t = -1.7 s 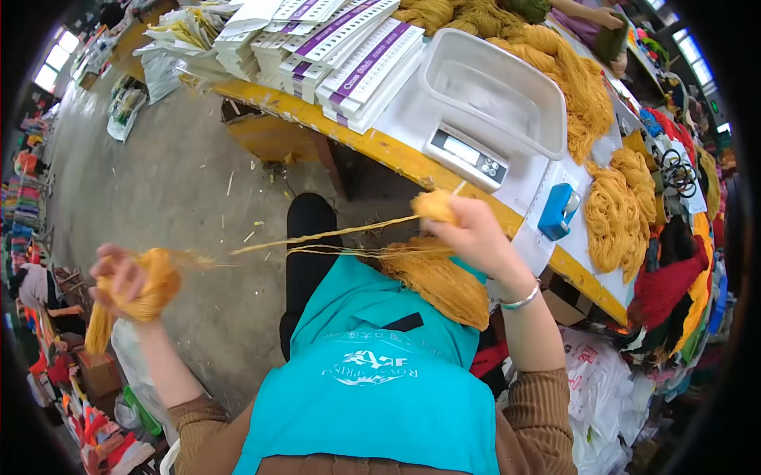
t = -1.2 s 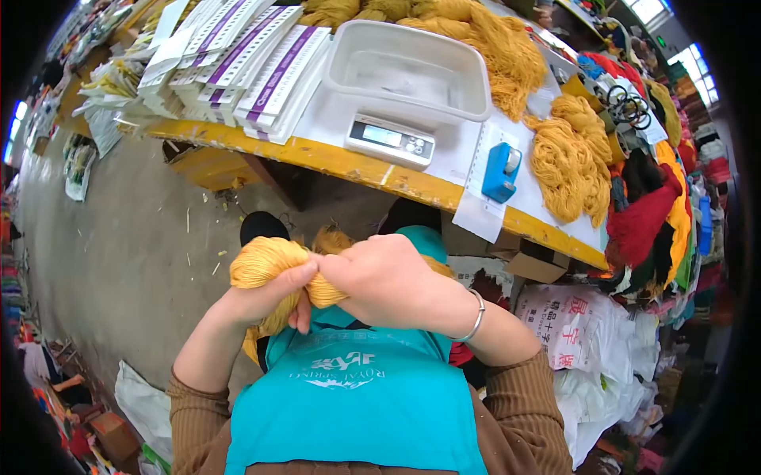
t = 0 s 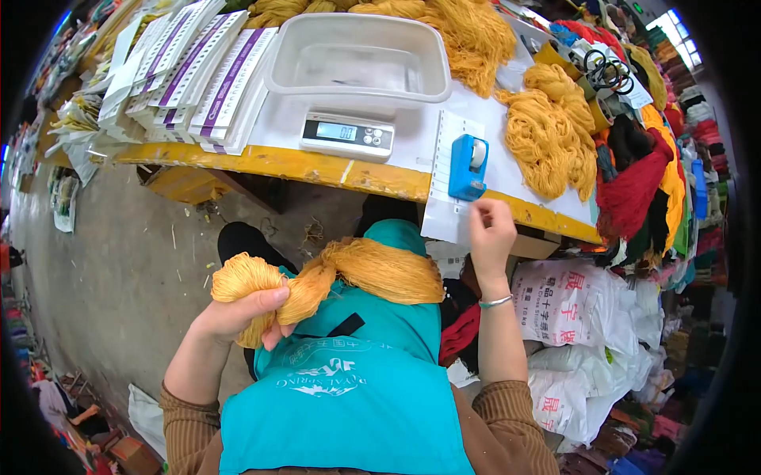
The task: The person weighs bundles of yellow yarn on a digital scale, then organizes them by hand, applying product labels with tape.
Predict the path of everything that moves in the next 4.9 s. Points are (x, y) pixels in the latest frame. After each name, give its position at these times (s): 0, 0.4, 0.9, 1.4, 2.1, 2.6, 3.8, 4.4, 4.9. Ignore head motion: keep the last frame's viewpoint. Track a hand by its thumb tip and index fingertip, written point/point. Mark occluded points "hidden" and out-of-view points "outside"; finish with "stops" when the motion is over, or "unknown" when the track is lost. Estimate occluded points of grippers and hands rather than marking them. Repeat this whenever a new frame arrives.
large yellow yarn hank: (244, 281) (241, 279) (235, 256) (217, 255) (210, 253) (204, 278) (219, 267) (216, 257) (216, 256)
yellow yarn bundle with knotted end: (306, 293) (303, 291) (303, 256) (292, 268) (287, 274) (278, 277) (282, 250) (281, 244) (275, 272)
small white label: hidden hidden (334, 261) (281, 245) (266, 270) (267, 250) hidden (267, 236) (261, 237)
left hand: (284, 292)/(293, 309) (282, 288)/(291, 306) (287, 248)/(299, 275) (266, 241)/(272, 260) (260, 255)/(260, 268) (262, 248)/(272, 238) (265, 238)/(267, 246) (262, 230)/(266, 235) (253, 225)/(265, 235)
right hand: (475, 209)/(479, 207) (463, 212)/(466, 209) (338, 269)/(343, 247) (281, 258)/(274, 223) (288, 274)/(267, 256) (278, 254)/(275, 245) (483, 171)/(484, 174) (472, 186)/(472, 191) (271, 237)/(269, 237)

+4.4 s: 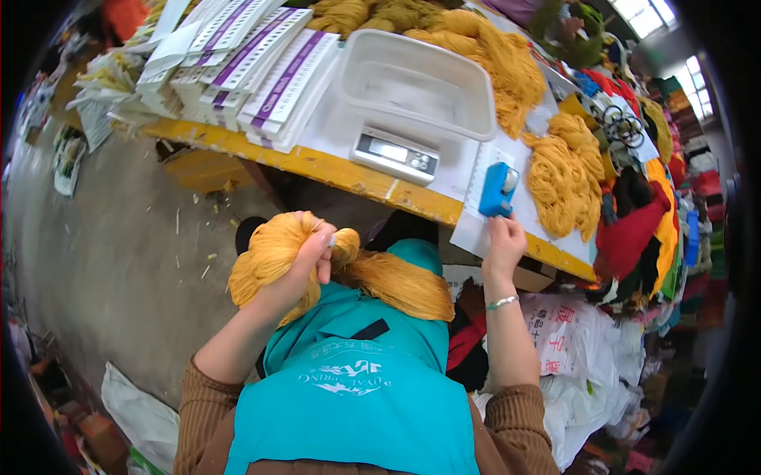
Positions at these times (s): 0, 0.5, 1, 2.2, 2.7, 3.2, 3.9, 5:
large yellow yarn hank: (274, 253) (270, 252) (255, 257) (242, 262) (260, 244) (206, 247) (246, 279) (209, 263)
yellow yarn bundle with knotted end: (345, 249) (337, 275) (321, 282) (311, 269) (325, 265) (465, 287) hidden hidden
small white label: (332, 240) (328, 240) (313, 239) hidden (327, 260) (554, 296) hidden hidden
left hand: (329, 233)/(329, 238) (320, 227)/(328, 238) (304, 226)/(318, 243) (300, 253)/(297, 253) (307, 251)/(326, 247) (240, 275)/(256, 228) (242, 266)/(296, 223) (234, 271)/(233, 243)
right hand: (498, 219)/(497, 223) (343, 241)/(339, 241) (322, 231)/(320, 228) (310, 273)/(315, 271) (359, 265)/(349, 247) (596, 300)/(595, 285) (462, 291)/(461, 279) (254, 251)/(244, 236)

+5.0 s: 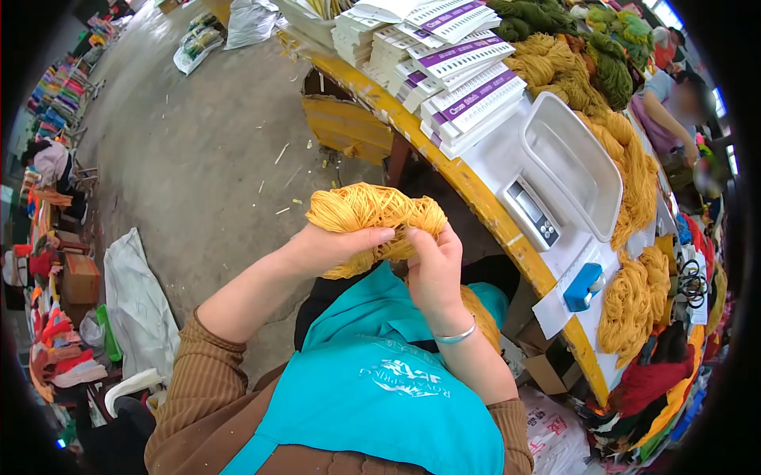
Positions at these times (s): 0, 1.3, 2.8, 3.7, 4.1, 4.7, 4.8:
large yellow yarn hank: (363, 211) (231, 260) (252, 240) (302, 216) (344, 211) (381, 215) (379, 215)
looped yellow yarn bundle: hidden (407, 58) (567, 167) (571, 177) stops
left hand: (390, 233)/(398, 209) (159, 290)/(164, 288) (178, 220)/(184, 225) (278, 197)/(282, 169) (335, 187)/(376, 167) (412, 234)/(423, 209) (412, 234)/(422, 209)

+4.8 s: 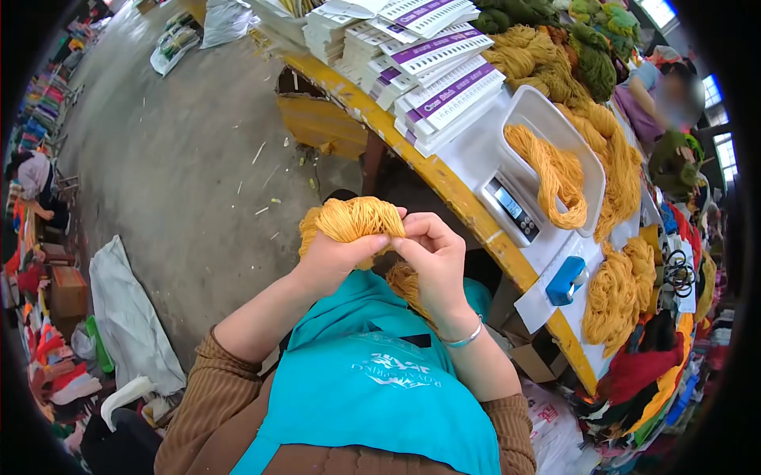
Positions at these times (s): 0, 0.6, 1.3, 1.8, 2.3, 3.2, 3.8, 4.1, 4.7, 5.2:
large yellow yarn hank: (351, 222) (344, 219) (247, 222) (223, 256) (180, 306) (236, 246) (243, 243) (248, 242) (261, 239) (253, 258)
looped yellow yarn bundle: (551, 173) (551, 173) (551, 173) (551, 173) (551, 173) (551, 173) (551, 173) (553, 169) (618, 146) (693, 163)
thin bunch of yellow yarn strands: hidden hidden (355, 189) (368, 50) (651, 53) (580, 167) hidden hidden hidden hidden
left hand: (385, 240)/(395, 213) (373, 236)/(382, 216) (177, 196)/(181, 206) (151, 279)/(153, 283) (139, 272)/(146, 273) (175, 221)/(180, 227) (185, 213)/(191, 220) unknown
right hand: (398, 238)/(403, 235) (398, 235)/(401, 236) (417, 152)/(403, 167) unknown

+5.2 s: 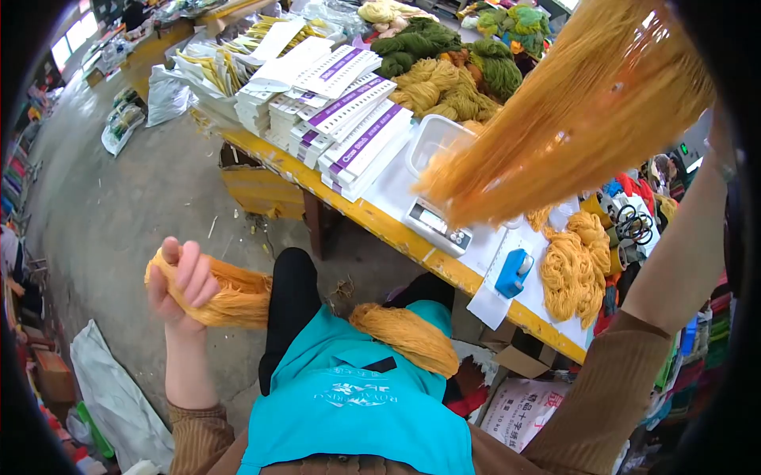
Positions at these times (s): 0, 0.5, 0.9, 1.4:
large yellow yarn hank: (220, 294) (244, 254) (253, 249) (257, 240)
looped yellow yarn bundle: (571, 119) (348, 221) (343, 225) (344, 217)
left hand: (154, 268)/(175, 235) (319, 240)/(328, 215) (320, 230)/(323, 226) (316, 222)/(318, 215)

